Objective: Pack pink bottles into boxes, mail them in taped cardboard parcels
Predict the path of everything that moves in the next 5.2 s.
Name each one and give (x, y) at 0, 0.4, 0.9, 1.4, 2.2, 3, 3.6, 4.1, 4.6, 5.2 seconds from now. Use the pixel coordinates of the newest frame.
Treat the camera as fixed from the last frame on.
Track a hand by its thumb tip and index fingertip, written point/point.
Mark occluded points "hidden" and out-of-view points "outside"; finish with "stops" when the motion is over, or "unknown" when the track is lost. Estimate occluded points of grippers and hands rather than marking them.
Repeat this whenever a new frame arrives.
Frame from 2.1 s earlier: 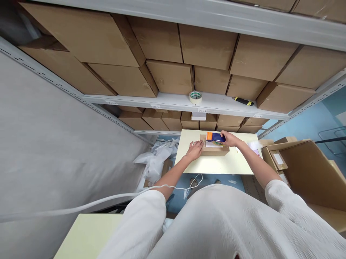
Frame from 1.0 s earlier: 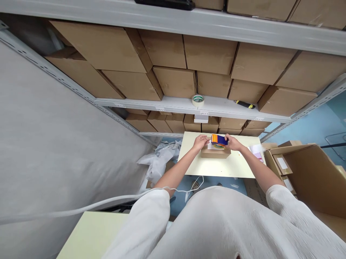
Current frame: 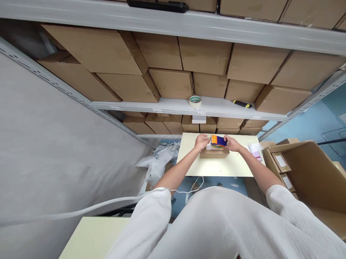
orange and blue tape dispenser: (218, 141) (215, 141) (213, 141) (218, 140) (216, 140) (217, 140) (226, 141) (245, 144) (234, 144) (230, 144)
left hand: (211, 142)/(207, 136) (205, 141)/(199, 136) (202, 141)/(194, 135) (194, 143)/(186, 139) (197, 146)/(192, 143) (201, 144)/(203, 138) (205, 150)/(206, 137) stops
right hand: (225, 147)/(226, 141) (222, 147)/(223, 141) (220, 147)/(220, 140) (225, 146)/(225, 139) (220, 145)/(223, 137) (219, 144)/(218, 135) (230, 144)/(229, 140) (250, 147)/(249, 143) (242, 147)/(237, 143) (233, 146)/(231, 143)

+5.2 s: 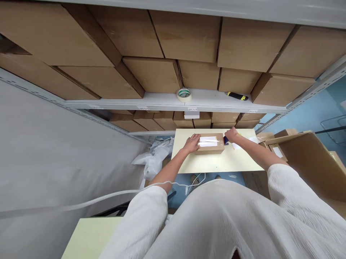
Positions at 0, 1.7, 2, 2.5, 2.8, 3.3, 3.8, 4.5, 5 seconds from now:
orange and blue tape dispenser: (226, 140) hidden (223, 112) (212, 100) stops
left hand: (199, 147)/(202, 135) (199, 147)/(201, 135) (199, 147)/(202, 136) (199, 148)/(202, 136) (199, 148)/(202, 138) (199, 150)/(206, 141) (203, 150)/(208, 140) (236, 152)/(238, 145) (240, 153)/(241, 148)

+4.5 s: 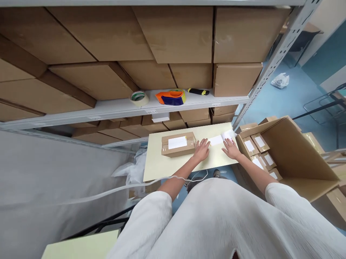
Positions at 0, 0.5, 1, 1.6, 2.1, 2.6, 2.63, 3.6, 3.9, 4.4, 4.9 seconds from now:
white shipping label: (216, 140) (215, 140) (215, 141) (216, 140) (217, 139) (217, 139) (217, 139) (216, 139) (217, 139) (212, 137) (206, 139)
left hand: (208, 150)/(211, 142) (215, 150)/(218, 145) (213, 151)/(216, 146) (216, 143)/(216, 142) (219, 142)/(217, 140) (219, 142)/(218, 141) (219, 141)/(218, 141) (215, 142)/(217, 142) (211, 141)/(212, 141) (204, 134)/(204, 135) (203, 134)/(202, 136)
right hand: (223, 149)/(222, 142) (223, 144)/(222, 140) (222, 137)/(218, 135) (223, 137)/(218, 134) (222, 140)/(217, 138) (222, 140)/(217, 137) (221, 140)/(217, 137) (224, 138)/(219, 139) (227, 140)/(222, 140) stops

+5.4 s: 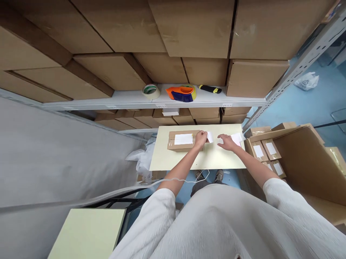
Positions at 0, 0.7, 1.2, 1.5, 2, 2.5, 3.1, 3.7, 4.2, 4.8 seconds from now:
small cardboard parcel: (183, 140) (183, 140) (183, 140) (183, 140) (183, 140) (183, 140) (187, 143) (192, 144) (199, 145) (202, 145)
white shipping label: (209, 137) (185, 139) (181, 139) (183, 140) (183, 140) (183, 141) (188, 141) (193, 143) (200, 144) (203, 145)
white label backing paper: (221, 142) (221, 142) (221, 142) (221, 142) (221, 142) (221, 142) (221, 142) (221, 142) (232, 138) (222, 141)
left hand: (208, 133)/(205, 135) (174, 136)/(174, 134) (172, 140)/(169, 136) (173, 141)/(171, 137) (174, 142)/(174, 138) (177, 146)/(183, 140) (183, 153)/(187, 133) (183, 155)/(193, 137) (193, 155)/(200, 137) (194, 154)/(205, 136)
right hand: (219, 143)/(217, 139) (194, 137)/(194, 135) (190, 138)/(191, 133) (191, 139)/(193, 133) (193, 140)/(192, 135) (186, 145)/(187, 139) (190, 144)/(197, 135) (202, 148)/(207, 138) (226, 145)/(230, 139) (219, 158)/(218, 150)

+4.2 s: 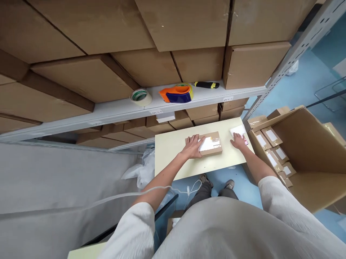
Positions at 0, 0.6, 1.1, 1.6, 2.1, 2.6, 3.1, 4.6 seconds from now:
small cardboard parcel: (205, 145) (208, 144) (218, 145) (244, 142) (285, 135) (299, 148) (298, 158) (285, 156)
white shipping label: (207, 144) (209, 144) (220, 143) (247, 139) (288, 135) (301, 149) (300, 158) (285, 155)
white label backing paper: (236, 132) (227, 137) (233, 134) stops
left hand: (201, 156)/(205, 136) (203, 155)/(210, 135) (215, 157)/(220, 135) (241, 153)/(248, 131) (279, 144)/(299, 127) (288, 153)/(308, 144) (290, 157)/(311, 154) (282, 156)/(287, 154)
right hand: (231, 140)/(233, 133) (227, 154)/(224, 146) (233, 151)/(230, 142) unknown

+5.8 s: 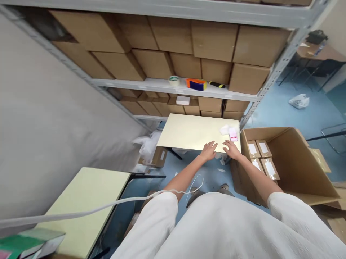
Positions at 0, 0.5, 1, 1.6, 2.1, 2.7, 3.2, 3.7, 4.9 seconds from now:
green and pink product box: (22, 243) (22, 243) (22, 243) (22, 243) (29, 247) (38, 246) (39, 246) (53, 237) (171, 135)
left hand: (215, 152)/(218, 144) (157, 166)/(156, 156) (107, 194)/(99, 188) (49, 255)/(34, 253) outside outside unknown
right hand: (224, 148)/(222, 144) (166, 155)/(163, 153) (117, 176)/(113, 177) (78, 217)/(73, 219) (46, 242)/(35, 249) outside outside outside (163, 149)/(162, 142)

